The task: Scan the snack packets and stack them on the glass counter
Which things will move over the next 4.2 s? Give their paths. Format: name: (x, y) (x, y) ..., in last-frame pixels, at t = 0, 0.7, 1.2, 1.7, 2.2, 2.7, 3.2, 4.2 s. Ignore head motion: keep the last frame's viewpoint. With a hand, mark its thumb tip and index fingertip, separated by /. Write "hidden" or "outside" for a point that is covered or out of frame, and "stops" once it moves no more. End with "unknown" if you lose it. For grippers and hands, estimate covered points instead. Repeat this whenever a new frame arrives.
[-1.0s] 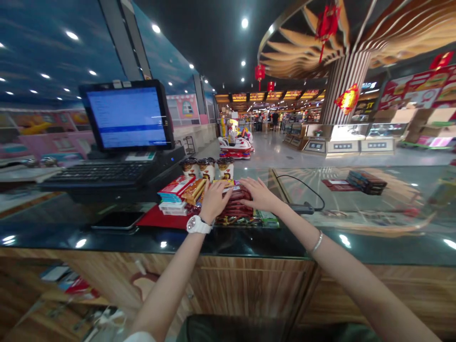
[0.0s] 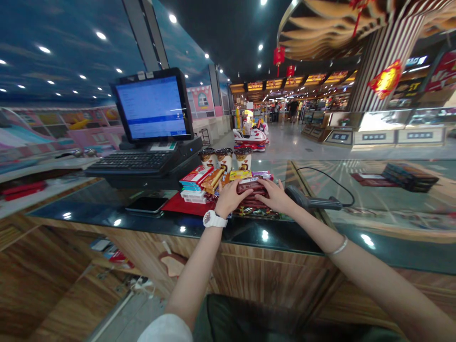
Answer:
dark red snack packet: (251, 187) (257, 177) (283, 169) (282, 172) (285, 175) (286, 174) (280, 169) (274, 165)
black handheld barcode scanner: (308, 200) (308, 200) (308, 200) (308, 200) (308, 200) (308, 200) (308, 200) (312, 186)
left hand: (251, 191)/(244, 182) (255, 185)/(252, 177) (284, 184)/(279, 159) (280, 185)/(279, 166) (281, 187)/(281, 173) (279, 187)/(280, 173) (274, 181)/(274, 172) (270, 178)/(269, 168)
right hand: (256, 197)/(256, 182) (269, 184)/(262, 178) (296, 178)/(287, 174) (293, 187)/(287, 172) (295, 188)/(292, 173) (294, 187)/(294, 174) (307, 182)/(300, 168) (309, 197)/(302, 186)

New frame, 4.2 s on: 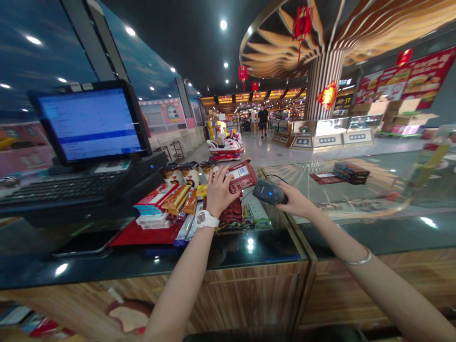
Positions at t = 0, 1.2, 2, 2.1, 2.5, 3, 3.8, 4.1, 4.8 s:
dark red snack packet: (239, 178) (239, 180) (241, 179) (241, 179) (243, 181) (251, 181) (276, 182) (310, 181) (332, 166)
black handheld barcode scanner: (274, 195) (280, 188) (264, 204) (263, 206) (262, 207) (267, 201) stops
left hand: (237, 190)/(235, 180) (237, 192)/(237, 183) (239, 191)/(237, 181) (240, 191)/(238, 182) (243, 192)/(240, 182) (249, 195)/(246, 183) (280, 195)/(274, 181) (311, 197)/(314, 189) (327, 180)/(330, 168)
right hand: (275, 205)/(268, 195) (276, 197)/(272, 184) (273, 214)/(261, 199) (272, 215)/(259, 200) (268, 216)/(258, 201) (270, 198)/(264, 182) (289, 194)/(279, 190) (326, 192)/(315, 188) (346, 172)/(341, 165)

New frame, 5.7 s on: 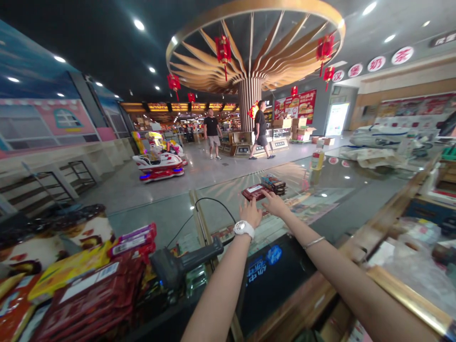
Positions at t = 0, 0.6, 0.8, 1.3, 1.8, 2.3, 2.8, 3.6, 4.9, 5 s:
dark red snack packet: (91, 291) (91, 291) (91, 291) (91, 291) (91, 291) (91, 291) (105, 300) (100, 304) (144, 257) (144, 258)
left hand: (259, 210)/(255, 197) (258, 209)/(252, 197) (258, 211)/(251, 196) (243, 238)/(241, 215) (140, 308)/(142, 274) (79, 309)/(82, 280) (93, 329)/(85, 294) (97, 333)/(76, 315) (142, 282)/(131, 255) (140, 283)/(133, 256)
right hand: (264, 204)/(262, 191) (268, 205)/(264, 194) (267, 207)/(261, 193) (250, 220)/(244, 206) (173, 292)/(162, 266) (104, 313)/(107, 270) (114, 323)/(129, 274) (113, 322)/(117, 294) (166, 268)/(149, 246) (166, 267)/(151, 245)

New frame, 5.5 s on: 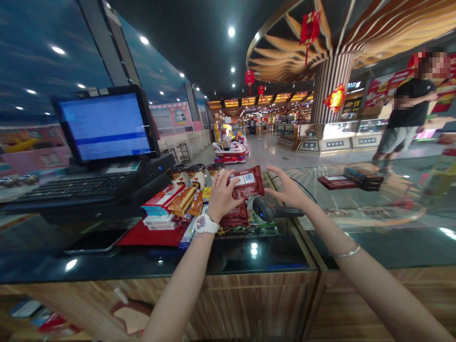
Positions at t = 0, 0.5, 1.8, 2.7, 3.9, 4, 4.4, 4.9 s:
dark red snack packet: (245, 183) (247, 186) (242, 185) (242, 186) (246, 185) (247, 185) (263, 191) (265, 190)
black handheld barcode scanner: (271, 211) (271, 211) (279, 192) (278, 194) (269, 208) stops
left hand: (242, 197)/(240, 182) (243, 198)/(242, 184) (240, 197)/(238, 184) (240, 197)/(239, 184) (244, 197)/(240, 183) (246, 198)/(242, 184) (259, 204)/(256, 188) (265, 206)/(260, 189)
right hand: (265, 192)/(264, 171) (278, 223)/(268, 198) (278, 202)/(274, 192) (277, 204)/(273, 190) (279, 215)/(267, 203) (278, 210)/(268, 199) (272, 207)/(271, 181) (274, 204)/(262, 195)

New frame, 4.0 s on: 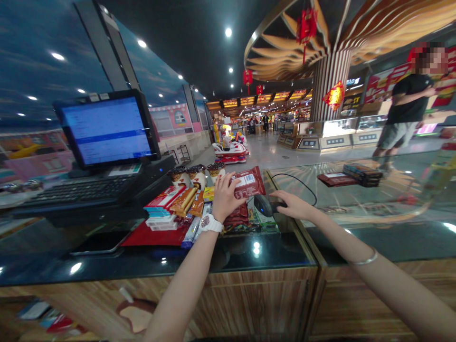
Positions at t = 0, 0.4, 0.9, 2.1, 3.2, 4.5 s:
dark red snack packet: (246, 183) (259, 189) (262, 189) (332, 180) (332, 170) (332, 170)
left hand: (245, 196)/(241, 183) (259, 202)/(255, 187) (265, 204)/(259, 188) (331, 190)/(334, 187) (330, 188)/(331, 174) (329, 186)/(327, 171)
right hand: (277, 208)/(268, 197) (271, 205)/(270, 179) (273, 202)/(261, 193) (346, 189)/(334, 186) (343, 173)/(339, 174) (341, 182)/(332, 171)

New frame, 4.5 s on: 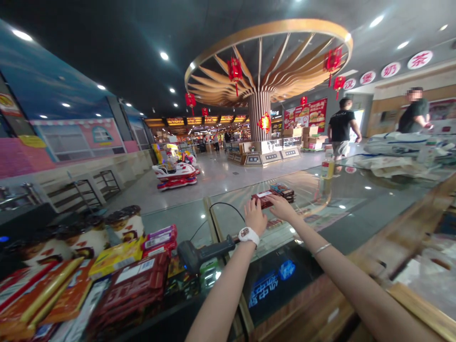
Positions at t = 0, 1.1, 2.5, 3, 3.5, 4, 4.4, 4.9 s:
dark red snack packet: (135, 276) (135, 276) (148, 291) (147, 286) (168, 251) (169, 248) (175, 248) (175, 247)
left hand: (263, 215)/(260, 200) (147, 318)/(146, 286) (130, 314)/(133, 297) (124, 308)/(130, 292) (164, 283)/(157, 237) (161, 270)/(159, 239) (163, 272)/(166, 242) (165, 273)/(165, 253)
right hand: (272, 208)/(265, 197) (184, 315)/(171, 284) (160, 320)/(155, 285) (160, 286)/(155, 290) (175, 267)/(173, 269) (180, 267)/(176, 251) (186, 266)/(179, 247) (187, 262)/(183, 245)

